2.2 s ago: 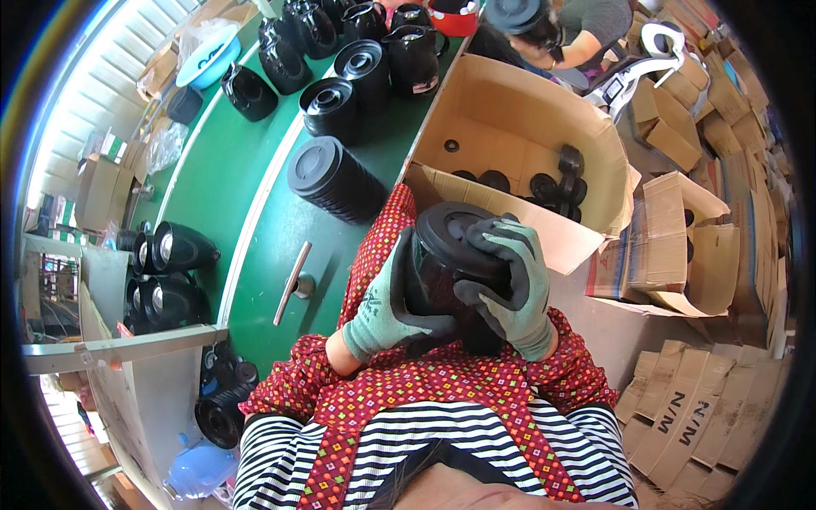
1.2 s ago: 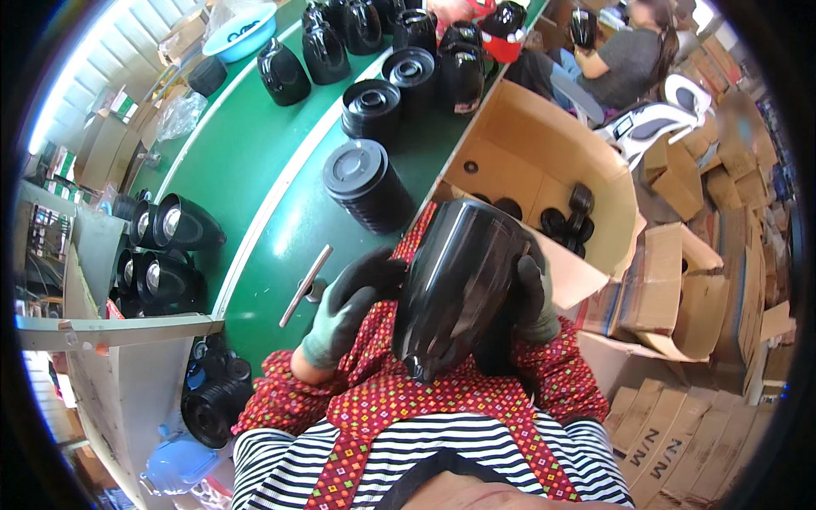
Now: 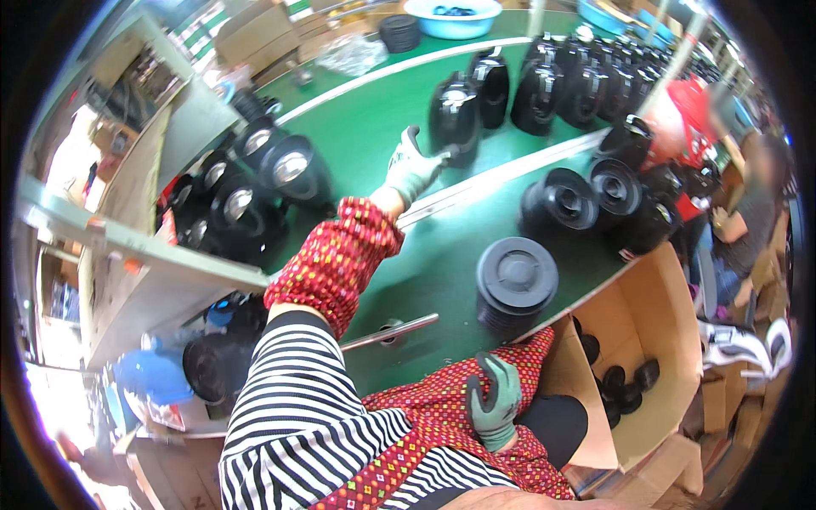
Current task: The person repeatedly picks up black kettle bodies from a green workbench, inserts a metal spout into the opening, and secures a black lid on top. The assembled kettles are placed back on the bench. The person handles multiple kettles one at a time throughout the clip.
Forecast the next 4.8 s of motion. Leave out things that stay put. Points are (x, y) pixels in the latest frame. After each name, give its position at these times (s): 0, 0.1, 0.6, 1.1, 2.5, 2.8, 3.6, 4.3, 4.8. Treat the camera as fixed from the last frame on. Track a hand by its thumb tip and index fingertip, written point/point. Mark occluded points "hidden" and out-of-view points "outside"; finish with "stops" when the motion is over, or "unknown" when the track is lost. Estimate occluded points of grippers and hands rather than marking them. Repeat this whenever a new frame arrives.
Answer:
glossy black kettle body: (297, 173) (297, 173) (316, 195) (457, 423) (437, 419) (448, 437) (476, 469) (480, 471) (481, 477)
round black lid: hidden hidden hidden hidden (499, 462) (511, 496) (545, 497) (543, 500) outside
left hand: (442, 153)/(405, 130) (398, 174)/(356, 135) (317, 230)/(302, 210) (374, 416)/(381, 373) (435, 429)/(465, 402) (441, 435)/(469, 412) (438, 436)/(448, 414) (450, 443)/(465, 409) (450, 433)/(466, 410)
right hand: (469, 381)/(482, 359) (469, 381)/(480, 359) (460, 377)/(480, 341) (515, 442)/(497, 392) (469, 483)/(529, 407) outside/(538, 457) (575, 476)/(551, 420) (569, 480)/(545, 433) (581, 493)/(569, 437)

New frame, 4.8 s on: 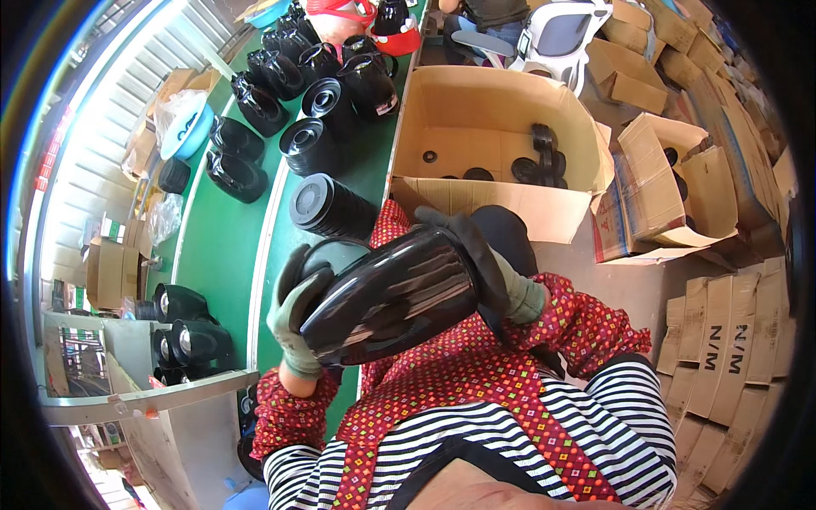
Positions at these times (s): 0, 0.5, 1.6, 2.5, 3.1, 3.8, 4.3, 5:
glossy black kettle body: (389, 297) (400, 318) (446, 293) (437, 279) stops
metal T-handle wrench: (287, 312) (287, 312) (319, 300) (413, 192) (418, 207) (422, 219) (423, 217) (383, 217)
round black lid: (474, 265) (464, 314) (442, 259) (426, 241) stops
left hand: (345, 297)/(328, 273) (404, 294)/(420, 274) (314, 327)/(305, 302) (483, 270)/(489, 227) (443, 216)/(417, 170) (412, 227)/(422, 204) (396, 238)/(405, 199) (351, 249)/(306, 208)
right hand: (464, 219)/(420, 212) (477, 376)/(427, 291) (427, 239)/(409, 231) (418, 238)/(407, 224) (436, 243)/(421, 211) (451, 239)/(432, 199) (439, 215)/(423, 203) (407, 208)/(387, 195)

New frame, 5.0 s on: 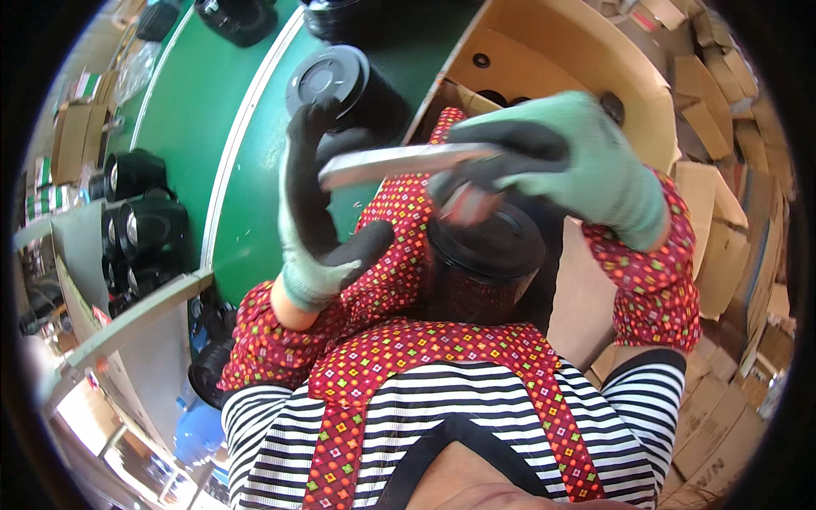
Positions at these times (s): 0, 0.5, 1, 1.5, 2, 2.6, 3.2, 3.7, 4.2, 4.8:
glossy black kettle body: (478, 274) (478, 274) (478, 274) (472, 283) (487, 304) (475, 272) (484, 268) (471, 258) (468, 245) (520, 276)
metal T-handle wrench: (440, 172) (324, 194) (289, 226) stops
round black lid: (487, 238) (487, 238) (487, 238) (481, 241) (501, 271) (490, 222) (499, 221) (478, 208) (416, 66) (404, 63)
left hand: (377, 215)/(314, 117) (246, 226)/(267, 198) (253, 256)/(243, 245) (355, 203)/(357, 129) (394, 160)/(435, 111) (448, 184)/(467, 172) (423, 149)/(452, 114) (434, 283)/(419, 194) (425, 289)/(400, 194) (435, 249)/(441, 191)
right hand: (486, 183)/(462, 144) (453, 116)/(438, 105) (604, 172)/(576, 146) (576, 205)/(545, 151) (554, 283)/(522, 248) (569, 223)/(565, 192) (521, 250)/(488, 194) (496, 226)/(461, 162) (413, 80)/(410, 51) (565, 257)/(536, 209)

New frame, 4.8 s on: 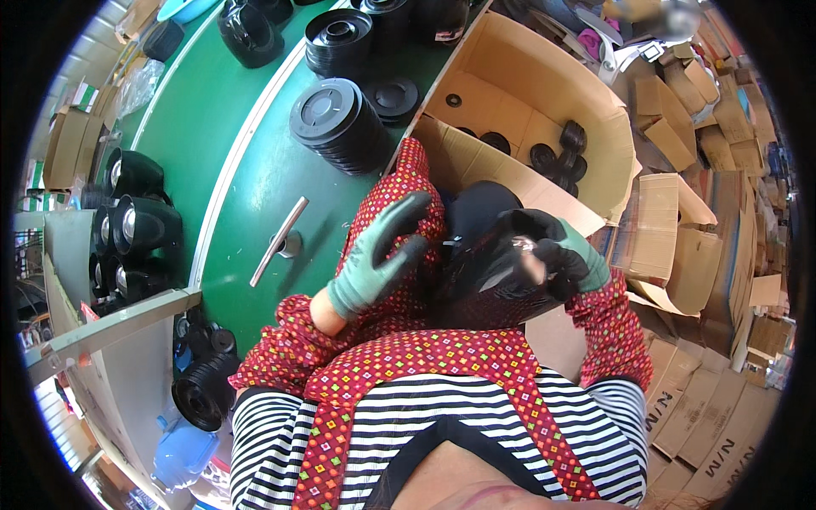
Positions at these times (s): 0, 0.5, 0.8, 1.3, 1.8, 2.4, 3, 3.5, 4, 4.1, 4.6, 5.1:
glossy black kettle body: (497, 274) (502, 221) (352, 236) (232, 279) (274, 212) (380, 229) (384, 254) (405, 244) (419, 258) (409, 270) (403, 276) (425, 287)
round black lid: (338, 29) (338, 29) (338, 29) (351, 27) (425, 225) (516, 236) (519, 238) (523, 241) (539, 266) (511, 296) (522, 288) (534, 287)
left hand: (419, 253)/(423, 202) (437, 244)/(425, 158) (309, 224)/(329, 189) (269, 240)/(282, 211) (339, 227)/(351, 192) (385, 222)/(399, 198) (355, 255)/(373, 238) (354, 251)/(352, 216) (396, 275)/(388, 229) (419, 291)/(422, 243) (369, 283)/(359, 236) (371, 280)/(357, 231)
right hand: (535, 251)/(506, 218) (575, 193)/(528, 175) (420, 161)/(411, 150) (379, 17)/(396, 31) (457, 206)/(438, 174) (512, 237)/(499, 189) unknown

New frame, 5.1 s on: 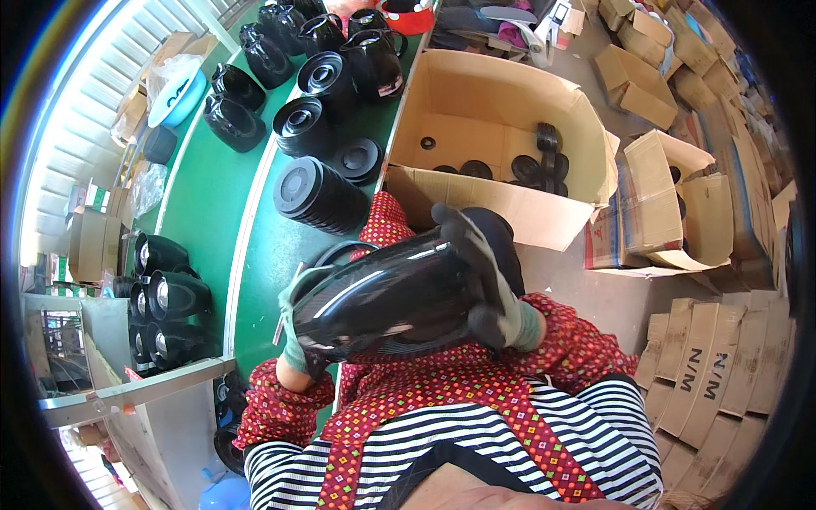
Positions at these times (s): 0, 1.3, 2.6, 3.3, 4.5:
glossy black kettle body: (385, 300) (382, 279) (446, 299) (404, 229) (404, 229)
metal T-handle wrench: (289, 301) (289, 301) (294, 295) (409, 228) (415, 220)
round black lid: (469, 274) (461, 261) (438, 246) (406, 214) (406, 214)
left hand: (350, 306)/(334, 270) (341, 272)/(369, 257) (316, 319)/(280, 282) (362, 232)/(362, 169) (486, 300)/(490, 267)
right hand: (471, 264)/(437, 219) (458, 284)/(437, 207) (411, 247)/(422, 241) (400, 191)/(386, 175) (402, 243)/(390, 227)

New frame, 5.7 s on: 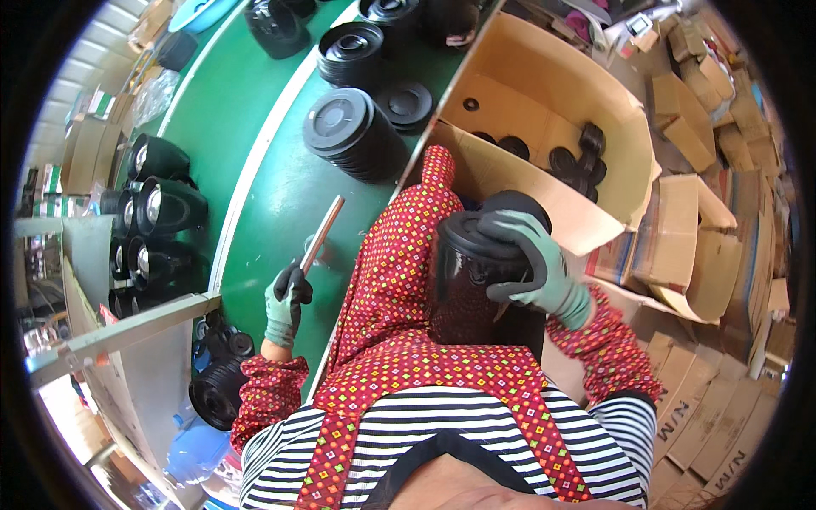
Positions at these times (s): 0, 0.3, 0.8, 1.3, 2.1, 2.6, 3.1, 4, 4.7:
glossy black kettle body: (472, 283) (463, 244) (197, 120) (247, 52) stops
glossy black kettle body: (158, 159) (158, 159) (158, 159) (158, 159) (162, 107) (269, 205) (405, 264) (247, 268) (412, 228)
metal T-handle wrench: (319, 240) (308, 256) stops
round black lid: (482, 238) (500, 184) hidden hidden hidden hidden hidden hidden hidden
round black lid: (351, 43) (351, 43) (351, 43) (351, 43) (351, 43) (351, 43) (351, 43) (392, 71) hidden
left hand: (297, 270)/(302, 261) (319, 290)/(281, 255) (190, 170)/(198, 151) (248, 57)/(221, 71) (175, 136)/(163, 119) (262, 292)/(265, 273) (391, 279)/(408, 234) (324, 267)/(330, 235) (378, 258)/(387, 222)
right hand: (488, 296)/(486, 230) (528, 194)/(519, 165) (395, 126)/(378, 104) (457, 168)/(449, 159) (393, 122)/(389, 99) (300, 189)/(285, 129) (479, 245)/(426, 198) (442, 50)/(438, 43) (504, 223)/(460, 196)

